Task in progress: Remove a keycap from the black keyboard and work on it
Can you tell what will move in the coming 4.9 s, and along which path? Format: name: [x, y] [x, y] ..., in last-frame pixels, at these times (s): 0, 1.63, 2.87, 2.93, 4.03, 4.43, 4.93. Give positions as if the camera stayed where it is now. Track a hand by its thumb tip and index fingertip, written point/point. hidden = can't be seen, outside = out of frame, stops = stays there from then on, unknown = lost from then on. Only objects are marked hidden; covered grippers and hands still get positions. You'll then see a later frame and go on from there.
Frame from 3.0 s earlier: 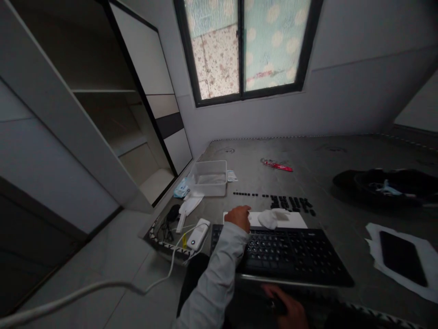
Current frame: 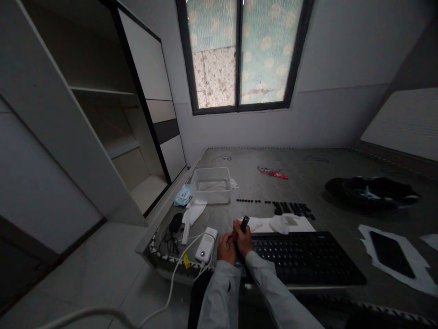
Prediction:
black pen-shaped tool: [243, 226] hidden [324, 319] stops
left hand: [231, 239]/[234, 236] [279, 276]/[284, 274] [302, 306]/[304, 299] [302, 306]/[305, 300] [298, 302]/[304, 303] stops

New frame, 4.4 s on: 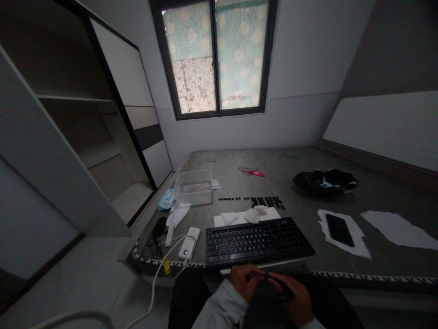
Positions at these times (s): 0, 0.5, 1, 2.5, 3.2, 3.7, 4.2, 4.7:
left hand: [261, 277]/[264, 276] [260, 277]/[264, 275] [261, 278]/[265, 274] [261, 278]/[265, 274] [261, 277]/[264, 273] [264, 279]/[264, 273] [268, 276]/[267, 272] [270, 275]/[269, 271]

